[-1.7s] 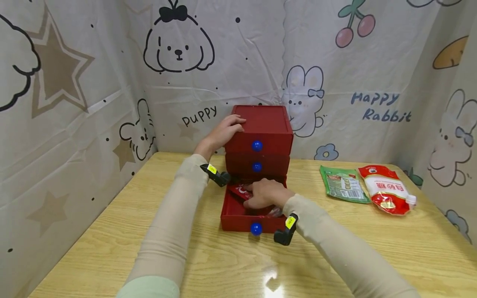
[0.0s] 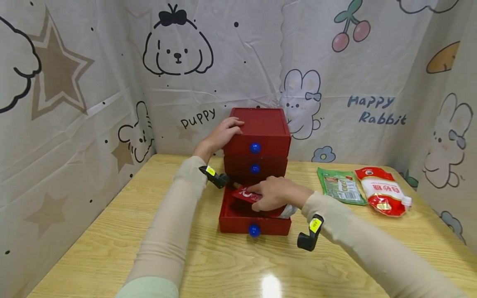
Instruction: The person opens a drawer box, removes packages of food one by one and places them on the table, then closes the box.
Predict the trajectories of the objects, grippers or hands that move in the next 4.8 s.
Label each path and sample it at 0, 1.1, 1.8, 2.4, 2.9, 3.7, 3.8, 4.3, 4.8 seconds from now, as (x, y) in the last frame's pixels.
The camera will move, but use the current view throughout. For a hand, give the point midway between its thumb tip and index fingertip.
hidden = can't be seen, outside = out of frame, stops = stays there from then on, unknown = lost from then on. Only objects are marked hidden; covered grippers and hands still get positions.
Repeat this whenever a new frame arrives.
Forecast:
dark red ketchup pouch: (261, 201) (280, 205) (306, 201) (318, 205) (334, 213) (363, 231) (367, 233) (370, 239) (371, 235)
right hand: (249, 197) (268, 201) (288, 196) (298, 198) (314, 204) (341, 215) (343, 216) (345, 224) (342, 215)

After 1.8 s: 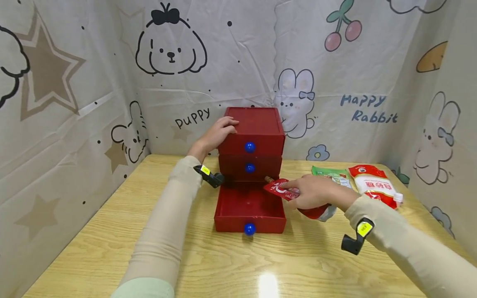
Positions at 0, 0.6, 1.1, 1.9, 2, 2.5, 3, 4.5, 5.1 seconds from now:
dark red ketchup pouch: (300, 199) (311, 203) (327, 211) (355, 227) (358, 230) (361, 235) stops
right hand: (282, 195) (293, 196) (309, 202) (335, 212) (337, 214) (339, 221) (335, 213) (264, 209) (248, 226)

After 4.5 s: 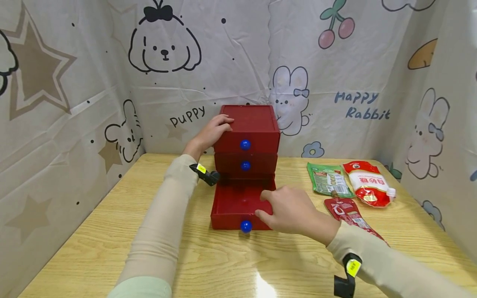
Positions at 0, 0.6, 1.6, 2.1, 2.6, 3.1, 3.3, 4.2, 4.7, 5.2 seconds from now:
red drawer with blue knob: (246, 209) (246, 209) (246, 209) (246, 203) (246, 203) (244, 200) (244, 200) (244, 195) stops
right hand: (259, 207) (244, 223) (239, 229) (242, 222) (241, 220) (240, 215) (240, 215) (239, 208) stops

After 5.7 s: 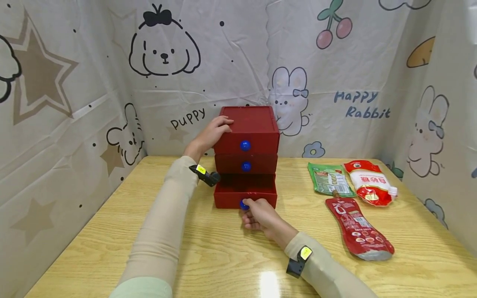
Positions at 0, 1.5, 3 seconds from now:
right hand: (241, 205) (241, 195) unknown

